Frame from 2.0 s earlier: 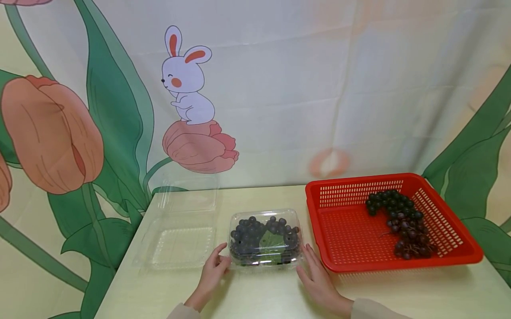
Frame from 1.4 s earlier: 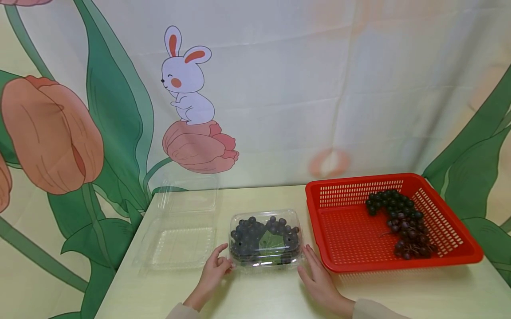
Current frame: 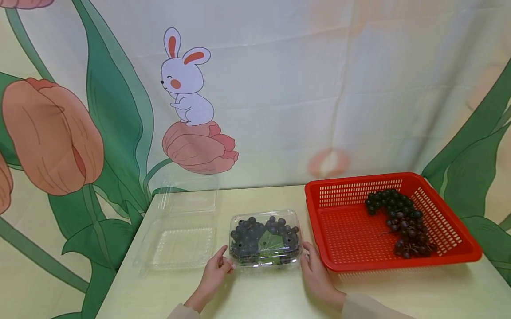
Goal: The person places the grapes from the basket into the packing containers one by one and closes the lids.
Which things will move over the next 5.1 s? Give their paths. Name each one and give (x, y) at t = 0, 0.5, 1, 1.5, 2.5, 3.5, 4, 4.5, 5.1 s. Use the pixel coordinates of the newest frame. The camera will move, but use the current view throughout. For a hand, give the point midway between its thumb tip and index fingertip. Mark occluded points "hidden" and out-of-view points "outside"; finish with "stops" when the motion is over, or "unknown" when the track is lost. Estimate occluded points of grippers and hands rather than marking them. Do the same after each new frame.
clear plastic container of dark grapes: (265, 238) (264, 237) (262, 236) (262, 236) (261, 236) (266, 219) (267, 213) stops
left hand: (226, 243) (225, 241) (223, 239) (222, 239) (243, 244) (246, 226) (248, 221) (248, 218) unknown
right hand: (291, 238) (290, 236) (288, 235) (287, 236) (272, 246) (273, 228) (273, 219) (273, 216) (272, 211)

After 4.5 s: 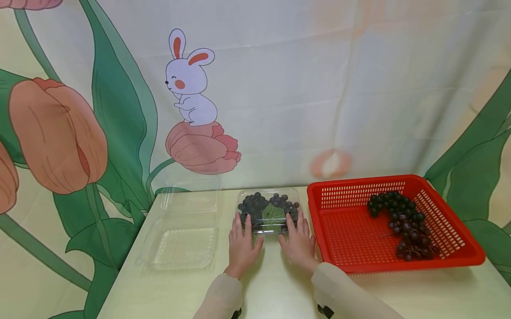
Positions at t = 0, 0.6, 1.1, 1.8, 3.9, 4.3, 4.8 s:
right hand: (275, 217) (274, 212) (297, 201) (348, 192) (426, 211) stops

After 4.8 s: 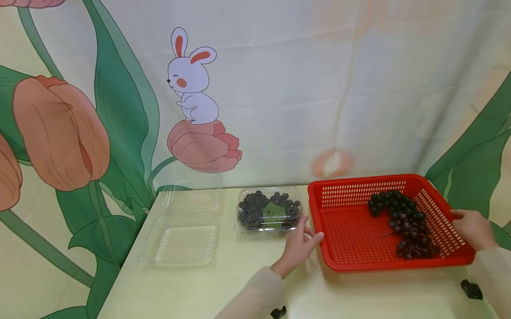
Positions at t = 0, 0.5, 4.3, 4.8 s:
red plastic basket: (388, 224) (389, 224) (370, 229) (370, 230)
left hand: (304, 216) (308, 218) (287, 223) (302, 217)
right hand: (429, 211) (430, 211) (408, 216) (408, 216)

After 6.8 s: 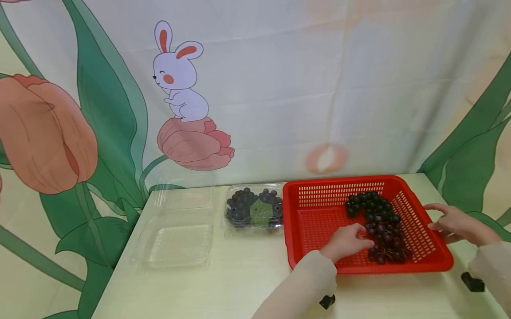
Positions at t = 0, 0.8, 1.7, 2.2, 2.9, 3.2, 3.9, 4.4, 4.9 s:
left hand: (351, 229) (360, 231) (361, 242) (362, 245) (360, 249) (361, 248) (366, 235) (359, 215) (354, 209)

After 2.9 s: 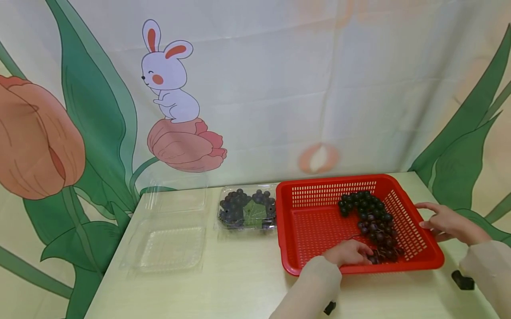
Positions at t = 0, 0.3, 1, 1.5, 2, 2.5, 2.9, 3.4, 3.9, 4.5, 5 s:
left hand: (353, 248) (354, 248) (359, 234) (351, 215) (347, 208) (344, 208) (348, 211) (355, 215) (357, 218) (360, 219) (360, 220)

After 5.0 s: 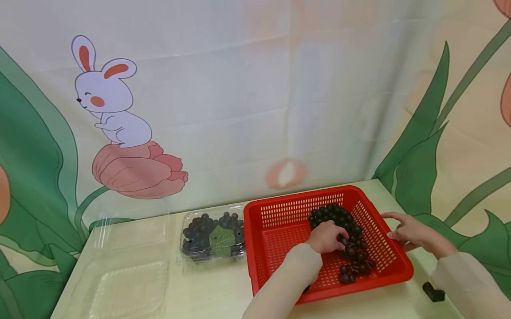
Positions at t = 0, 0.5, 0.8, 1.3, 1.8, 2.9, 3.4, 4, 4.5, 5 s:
bunch of red-purple grapes: (355, 259) (355, 259) (355, 259) (355, 259) (355, 258) (354, 258) (354, 259) (347, 263) stops
left hand: (331, 234) (331, 236) (331, 240) (330, 241) (330, 234) (332, 240) (327, 239) (317, 244) (313, 244) (324, 240)

